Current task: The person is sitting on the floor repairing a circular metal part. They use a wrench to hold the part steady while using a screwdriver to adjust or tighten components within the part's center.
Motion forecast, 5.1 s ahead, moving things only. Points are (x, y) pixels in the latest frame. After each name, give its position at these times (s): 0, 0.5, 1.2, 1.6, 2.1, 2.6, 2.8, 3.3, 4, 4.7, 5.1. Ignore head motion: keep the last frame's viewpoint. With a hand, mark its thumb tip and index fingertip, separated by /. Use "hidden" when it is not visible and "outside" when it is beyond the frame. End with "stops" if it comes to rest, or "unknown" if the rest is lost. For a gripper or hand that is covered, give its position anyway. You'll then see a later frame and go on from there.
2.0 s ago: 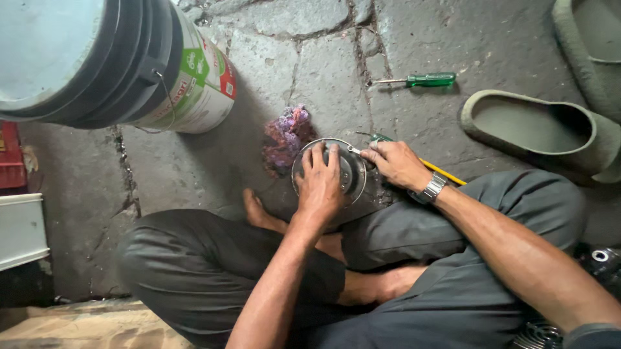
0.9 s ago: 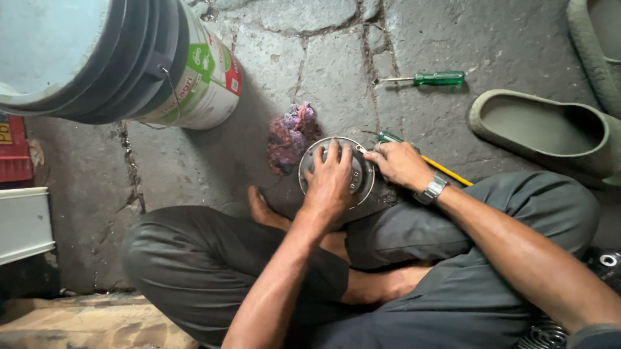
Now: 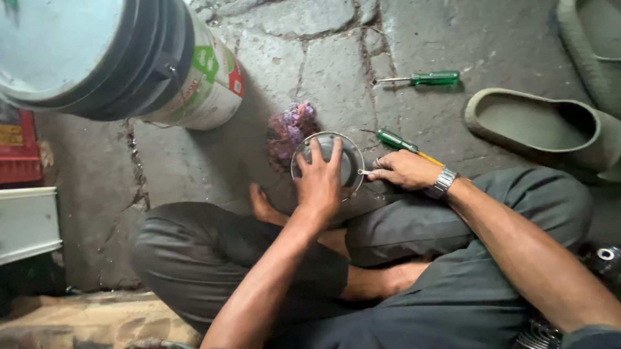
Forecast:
round metal part with concentric grille: (330, 168) (335, 163) (339, 158) (338, 159) (335, 158) (334, 158) (333, 159) (332, 159) (329, 157) stops
small silver wrench: (377, 174) (370, 180) (375, 145) (376, 148) (379, 154) (376, 143) (371, 147) (375, 153) (375, 153) (372, 153) (373, 163)
left hand: (349, 196)/(337, 141) (338, 186)/(357, 145) (353, 182)/(348, 130) (352, 176)/(353, 128) (333, 179)/(360, 149) (350, 182)/(342, 126) (347, 182)/(340, 129) (338, 183)/(349, 137) (343, 180)/(337, 127) (341, 183)/(338, 130) (330, 179)/(349, 144)
right hand: (371, 176)/(383, 173) (368, 180)/(373, 186) (372, 141)/(380, 147) (373, 147)/(382, 156) (379, 153)/(382, 157) (375, 140)/(380, 150) (368, 143)/(376, 152) (367, 154)/(380, 166) (372, 152)/(377, 160) (367, 152)/(378, 166) (366, 162)/(364, 163)

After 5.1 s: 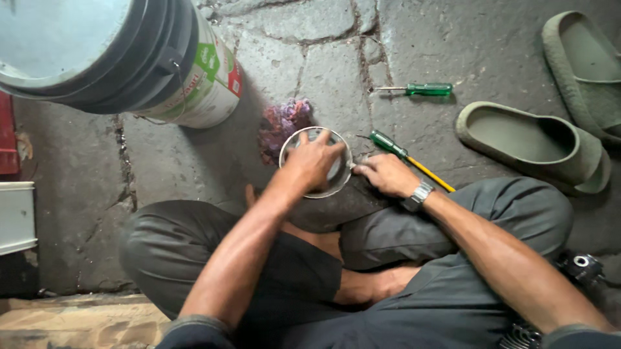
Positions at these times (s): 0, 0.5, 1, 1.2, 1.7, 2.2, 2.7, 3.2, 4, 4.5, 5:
small silver wrench: (364, 170) (357, 179) (362, 161) (363, 159) (365, 160) (362, 167) (362, 170) (363, 160) (364, 159) (353, 184) (367, 154)
left hand: (322, 183)/(341, 150) (332, 191)/(327, 131) (336, 185)/(318, 134) (339, 184)/(318, 134) (340, 184)/(320, 133) (329, 187)/(328, 138) (335, 189)/(336, 131) (349, 165)/(302, 141) (350, 184)/(304, 132) (318, 184)/(344, 152) (330, 189)/(341, 136)
right hand: (357, 168)/(355, 169) (355, 180)/(361, 179) (359, 160)/(366, 165) (360, 156)/(371, 165) (360, 157)/(371, 170) (353, 168)/(359, 173) (358, 171)/(364, 176) (359, 160)/(367, 171) (358, 156)/(371, 167) (350, 186)/(349, 185) (364, 151)/(374, 162)

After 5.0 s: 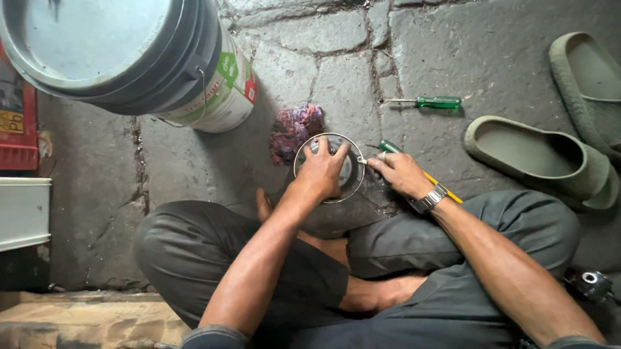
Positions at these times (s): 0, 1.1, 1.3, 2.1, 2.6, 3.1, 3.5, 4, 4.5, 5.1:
small silver wrench: (374, 164) (366, 164) (365, 174) (383, 169) (371, 161) (373, 172) (376, 178) (375, 185) (377, 184) (372, 171)
left hand: (336, 197)/(349, 145) (336, 197)/(349, 150) (323, 196)/(352, 155) (339, 186)/(351, 136) (355, 188)/(333, 145) (338, 199)/(339, 147) (330, 202)/(345, 151) (319, 199)/(355, 156) (323, 202)/(354, 152) (340, 201)/(337, 152)
right hand: (372, 161)/(381, 172) (366, 161)/(373, 179) (359, 172)/(369, 187) (378, 167)/(387, 177) (366, 156)/(373, 172) (368, 170)/(374, 185) (370, 177)/(383, 192) (371, 187)/(379, 198) (374, 183)/(386, 195) (371, 166)/(373, 184)

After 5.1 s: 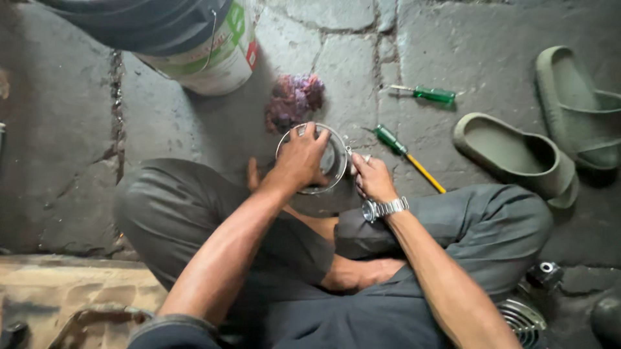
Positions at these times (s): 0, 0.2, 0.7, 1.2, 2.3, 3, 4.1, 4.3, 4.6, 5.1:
round metal part with concentric grille: (314, 159) (316, 159) (345, 178) (342, 152) (361, 168) (365, 173) (369, 182) (364, 182) stops
small silver wrench: (356, 160) (380, 155) (388, 159) (384, 159) (411, 143) (391, 156) (402, 165) (406, 161) (402, 161) (391, 154)
left hand: (323, 185)/(326, 136) (324, 186)/(327, 133) (329, 199)/(356, 163) (350, 165)/(347, 134) (368, 181)/(376, 154) (359, 184)/(375, 153) (369, 189)/(382, 161) (368, 189)/(383, 162) (367, 188)/(383, 162) (360, 183)/(376, 148)
right hand: (356, 155)/(356, 172) (381, 148)/(373, 156) (385, 162)/(382, 157) (382, 159)/(380, 152) (423, 137)/(406, 143) (379, 150)/(381, 150) (407, 148)/(397, 159) (428, 148)/(413, 158) (422, 149)/(409, 157) (389, 146)/(382, 147)

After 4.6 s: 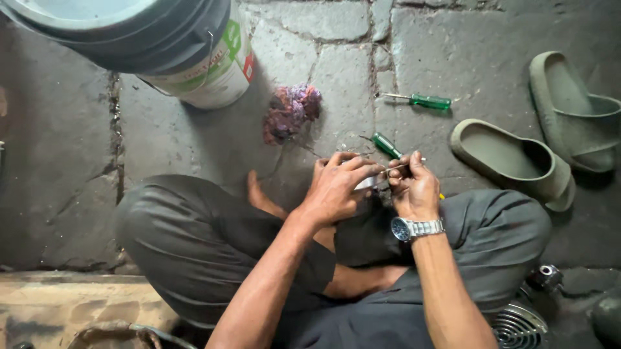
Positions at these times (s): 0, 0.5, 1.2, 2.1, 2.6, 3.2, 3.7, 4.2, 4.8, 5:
round metal part with concentric grille: (365, 185) (361, 184) (362, 195) (360, 197) (357, 193) (358, 192) (364, 190) (364, 191) (374, 198) (374, 198)
small silver wrench: (400, 166) (389, 161) (392, 152) (383, 150) (358, 139) (355, 136) (330, 141) (331, 146) (327, 148) (327, 150)
long screwdriver with yellow shaft and green handle: (394, 152) (394, 152) (394, 152) (394, 152) (416, 144) (444, 133) (402, 176) (394, 158) (385, 144) (369, 138)
left hand: (366, 194)/(381, 169) (359, 190)/(374, 155) (371, 188)/(369, 166) (364, 186)/(367, 168) (363, 180)/(366, 162) (362, 177)/(363, 160) (354, 166)/(356, 157) (358, 171)/(358, 164) (340, 153)/(349, 160) (342, 155)/(352, 163)
right hand: (420, 154)/(407, 162) (387, 153)/(380, 155) (398, 133)/(389, 148) (385, 133)/(378, 145) (361, 138)/(360, 139) (435, 134)/(440, 125) (507, 188)/(476, 187) (490, 163)/(464, 169) (476, 154)/(452, 157) (463, 161)/(439, 165)

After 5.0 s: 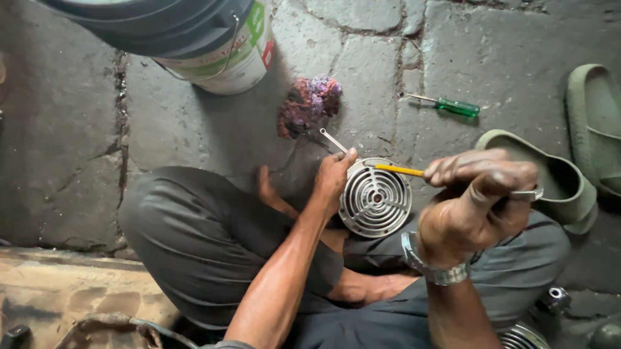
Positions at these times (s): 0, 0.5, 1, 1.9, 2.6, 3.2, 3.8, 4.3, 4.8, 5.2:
small silver wrench: (339, 144) (343, 150) (340, 149) (367, 167) (359, 168) (366, 166) (408, 168) (399, 162) (365, 167) (367, 164)
long screwdriver with yellow shaft and green handle: (421, 174) (411, 162) (425, 163) (435, 262) (392, 267) (396, 261) (393, 262) (391, 261) (396, 261) (398, 259)
left hand: (353, 151)/(362, 161) (360, 157)/(364, 170) (353, 154)/(363, 161) (379, 171)/(380, 183) (367, 170)/(374, 179) (373, 166)/(378, 181) (412, 178)/(396, 178) (401, 173)/(382, 177) (373, 165)/(380, 180) (374, 166)/(379, 179)
right hand: (499, 187)/(466, 184) (477, 126)/(459, 174) (506, 126)/(479, 172) (486, 324)/(461, 312) (379, 319)/(374, 323) (390, 315)/(383, 326) (372, 326)/(378, 323) outside/(384, 334) (355, 346)/(358, 313) (366, 336)/(390, 281)

